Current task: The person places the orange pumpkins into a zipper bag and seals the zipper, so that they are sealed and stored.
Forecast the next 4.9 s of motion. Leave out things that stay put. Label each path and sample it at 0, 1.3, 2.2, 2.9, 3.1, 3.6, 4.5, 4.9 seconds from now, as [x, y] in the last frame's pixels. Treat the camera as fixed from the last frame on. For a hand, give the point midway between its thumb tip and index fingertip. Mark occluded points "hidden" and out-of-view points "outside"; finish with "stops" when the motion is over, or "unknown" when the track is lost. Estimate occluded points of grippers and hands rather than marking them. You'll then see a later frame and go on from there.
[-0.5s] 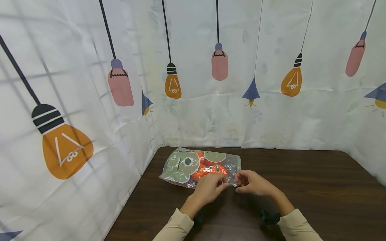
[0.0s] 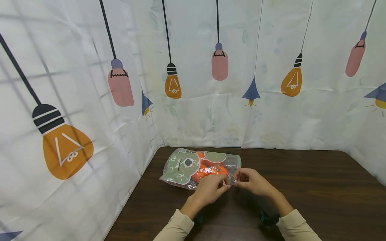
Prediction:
clear zipper bag with green cartoon print, containing orange pumpkins: [203, 168] [203, 168] [204, 168] [207, 169] [208, 169] [211, 167] [215, 167] [216, 166]
left hand: [224, 188] [222, 186] [221, 186] [220, 185] [220, 185] [218, 184] [213, 179] [212, 178]
right hand: [229, 185] [231, 184] [234, 184] [238, 182] [238, 182] [241, 181] [249, 179] [252, 178]

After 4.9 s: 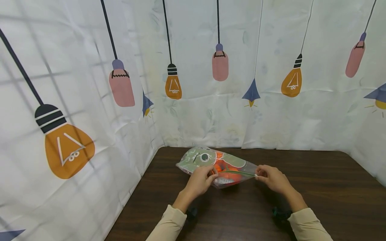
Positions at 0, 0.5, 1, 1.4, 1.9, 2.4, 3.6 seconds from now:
left hand: [212, 178] [210, 176] [208, 174] [207, 174] [207, 173] [207, 173] [225, 197]
right hand: [252, 179] [255, 178] [259, 177] [262, 178] [263, 178] [263, 176] [256, 176]

